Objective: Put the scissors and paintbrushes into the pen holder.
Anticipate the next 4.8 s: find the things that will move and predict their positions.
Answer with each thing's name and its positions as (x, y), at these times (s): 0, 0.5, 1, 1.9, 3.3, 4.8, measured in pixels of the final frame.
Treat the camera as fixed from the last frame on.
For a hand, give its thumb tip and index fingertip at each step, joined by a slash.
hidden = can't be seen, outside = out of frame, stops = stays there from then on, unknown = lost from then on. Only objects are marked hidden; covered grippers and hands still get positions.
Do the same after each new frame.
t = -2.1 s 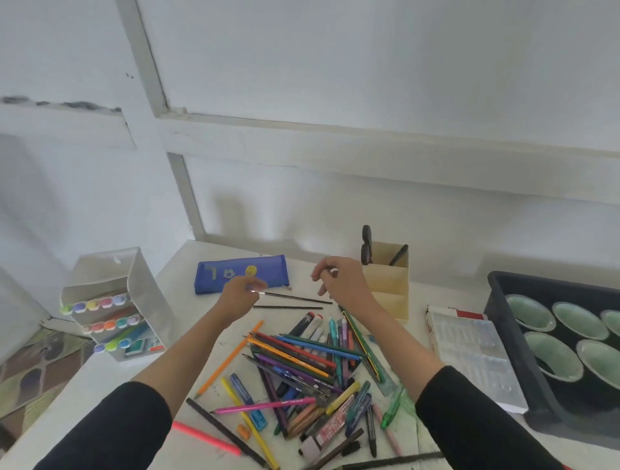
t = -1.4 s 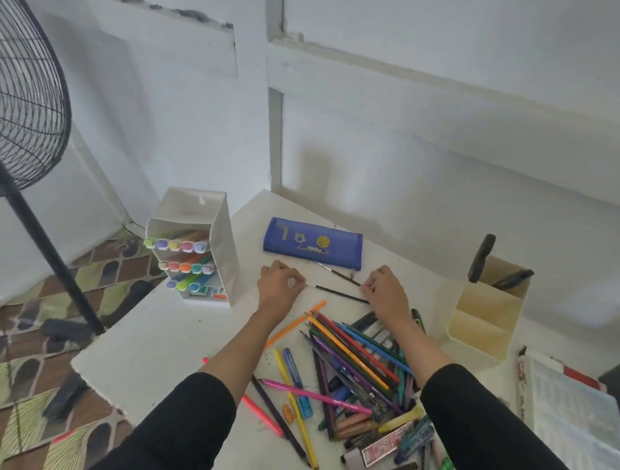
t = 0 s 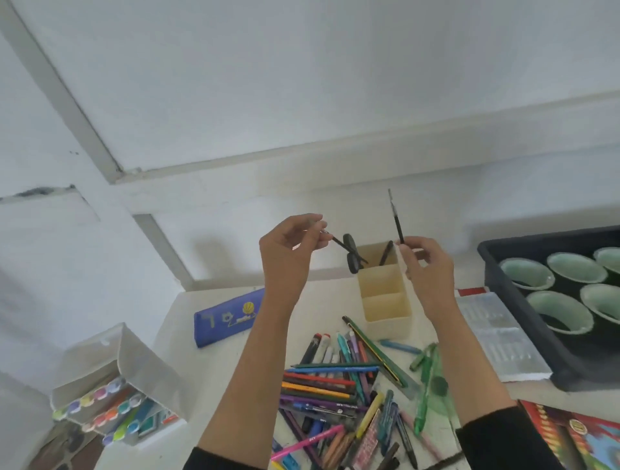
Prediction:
thin black paintbrush: (345, 246) (366, 238) (403, 251) stops
black paintbrush with silver tip: (396, 219) (417, 212) (398, 255) (389, 240) stops
dark marker with red cap: (310, 351) (310, 351) (310, 351) (306, 350) (351, 296) (364, 291)
white marker with red cap: (322, 350) (322, 350) (322, 350) hidden (390, 261) (363, 278)
left hand: (318, 227)/(322, 221) (365, 211)/(371, 208) (349, 234)/(350, 223) (316, 355)/(302, 356) (350, 295)/(349, 291) (305, 413)/(298, 415)
right hand: (403, 245)/(400, 241) (412, 222)/(405, 223) (403, 241)/(406, 224) (321, 350)/(316, 348) (383, 268)/(385, 264) (340, 388)/(332, 391)

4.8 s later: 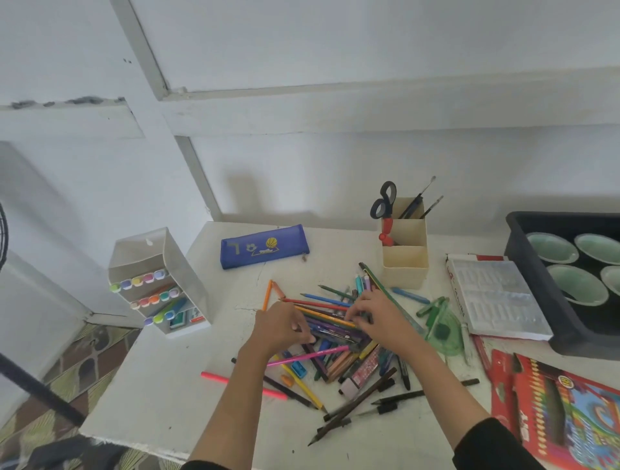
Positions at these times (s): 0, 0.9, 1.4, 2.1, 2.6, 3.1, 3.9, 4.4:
white marker with black cap: hidden (297, 320) (271, 314) (249, 303) (280, 273) (391, 217) (382, 227) (381, 225)
marker with blue cap: (324, 346) (315, 338) (307, 346) (303, 300) (366, 274) (440, 211) (395, 234) (395, 234)
left hand: (316, 332)/(310, 333) (301, 320)/(296, 317) (254, 313)/(260, 321) (230, 296)/(231, 294) (257, 259)/(261, 259) (368, 210)/(372, 204) (382, 223)/(373, 208) (324, 291)/(335, 287)
right hand: (351, 318)/(343, 319) (324, 343)/(317, 333) (309, 343)/(300, 333) (305, 308)/(303, 299) (371, 255)/(374, 250) (443, 206)/(448, 194) (401, 238)/(394, 227) (370, 347)/(369, 344)

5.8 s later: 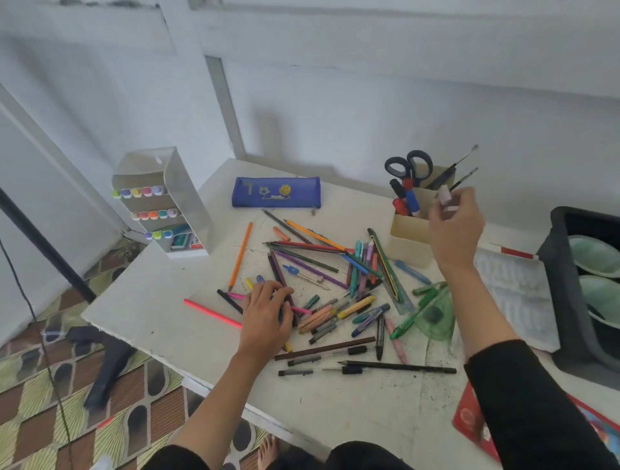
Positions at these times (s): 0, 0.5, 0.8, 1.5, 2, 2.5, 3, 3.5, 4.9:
thick pink and white marker: (446, 198) (421, 208) stops
clear pen with black cap: (320, 371) (320, 371) (320, 371) (312, 371) (336, 359) (364, 331) (435, 259) (414, 207) (406, 209)
clear pen with black cap: (327, 355) (327, 355) (327, 355) (314, 350) (315, 347) (325, 330) (368, 231) (385, 225) (394, 229)
left hand: (286, 301)/(289, 294) (283, 301)/(289, 297) (283, 308)/(295, 304) (285, 357)/(287, 356) (295, 352)/(297, 344) (295, 313)/(303, 307) (339, 210)/(349, 204) (380, 218)/(386, 214) (313, 323)/(318, 322)
right hand: (435, 201)/(444, 200) (415, 250)/(419, 238) (360, 326)/(358, 325) (335, 377)/(331, 371) (351, 365)/(346, 358) (368, 345)/(367, 341) (429, 263)/(437, 253) (412, 211)/(409, 213) (337, 333)/(333, 323)

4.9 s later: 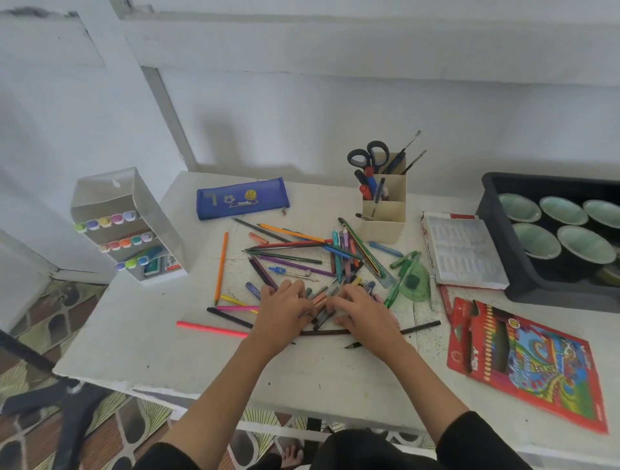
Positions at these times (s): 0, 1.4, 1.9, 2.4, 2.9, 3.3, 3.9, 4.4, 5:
black and grey pen: (318, 294) (347, 218) (375, 194) (358, 210) (364, 215) stops
black and grey pen: (325, 317) (409, 233) (414, 191) (376, 204) (374, 215) (374, 215) (374, 215) (374, 215) hidden
slim pen with dark cap: hidden hidden hidden hidden (317, 295) (317, 295) (313, 293) (309, 261) (325, 213)
slim black pen: hidden (329, 294) (329, 294) (329, 294) (329, 294) (329, 294) (334, 295) (334, 275) (390, 222)
left hand: (312, 315)/(317, 312) (336, 200)/(338, 201) (361, 184)/(366, 182) (362, 208)/(356, 210) (321, 241)/(322, 238) (307, 289)/(307, 287) (322, 295)/(321, 287) (302, 261)/(306, 259) (312, 199)/(317, 196)
right hand: (337, 318)/(331, 309) (417, 219)/(408, 225) (415, 178)/(412, 178) (378, 203)/(372, 202) (392, 217)/(379, 211) (348, 279)/(339, 278) (346, 302)/(336, 292) (343, 284)/(332, 271) (392, 208)/(391, 197)

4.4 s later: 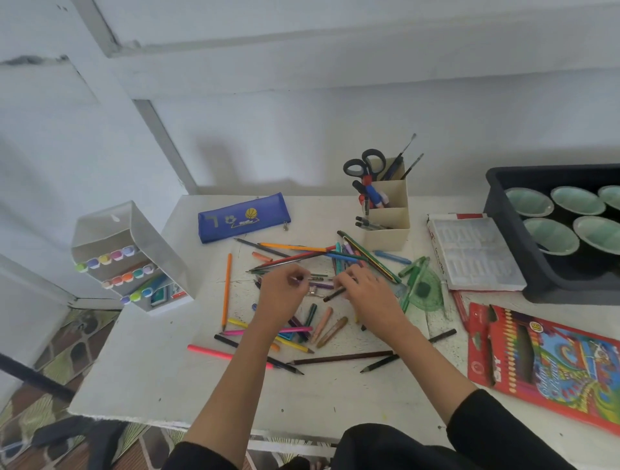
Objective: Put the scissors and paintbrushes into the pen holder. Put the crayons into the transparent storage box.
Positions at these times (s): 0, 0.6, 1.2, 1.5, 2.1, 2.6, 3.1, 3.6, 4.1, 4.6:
slim pen with dark cap: (312, 280) (322, 232) (377, 206) (372, 213) (374, 218) (368, 218) (364, 221) stops
slim black pen: (340, 291) (392, 233) (412, 196) (392, 209) (381, 211) stops
transparent plastic crayon box: (477, 253) (477, 253) (477, 253) (477, 253) (477, 253) (477, 253) (477, 253) (478, 251) (472, 234) (430, 239)
left hand: (306, 279)/(310, 277) (309, 217)/(313, 214) (373, 200)/(374, 195) (372, 206)/(369, 190) (368, 206)/(377, 182) (353, 218)/(358, 210) (342, 223)/(348, 205) (373, 269)/(384, 250) (437, 248)/(442, 248) (397, 220)/(407, 229)
right hand: (351, 298)/(338, 286) (393, 218)/(390, 206) (409, 194)/(403, 192) (391, 208)/(391, 204) (378, 210)/(380, 210) (381, 208)/(379, 208) (394, 216)/(392, 200) (434, 273)/(455, 241) (445, 264)/(451, 236) (460, 253)/(467, 224)

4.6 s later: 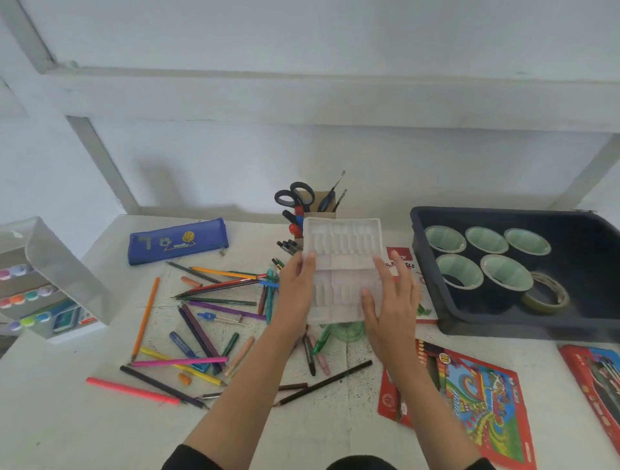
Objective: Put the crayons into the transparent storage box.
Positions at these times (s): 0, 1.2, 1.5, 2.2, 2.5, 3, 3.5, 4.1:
transparent plastic crayon box: (343, 269) (12, 449) (23, 426) (54, 420) (50, 422) (54, 423) (60, 419) (63, 417)
blue crayon: (182, 346) (182, 346) (182, 346) (175, 339) (132, 359) (133, 366) (113, 368) (110, 366)
left hand: (312, 250)/(324, 260) (6, 422)/outside (2, 462)/(10, 384) (49, 429)/(45, 363) (43, 422)/(47, 369) (48, 417)/(50, 356) (55, 412)/(55, 357) (60, 411)/(54, 357)
right hand: (366, 284)/(376, 257) (80, 415)/(82, 379) (101, 395)/(101, 358) (180, 339)/(188, 337) (137, 360)/(140, 351) (149, 368)/(133, 363) (117, 390)/(115, 373) (105, 387)/(131, 378)

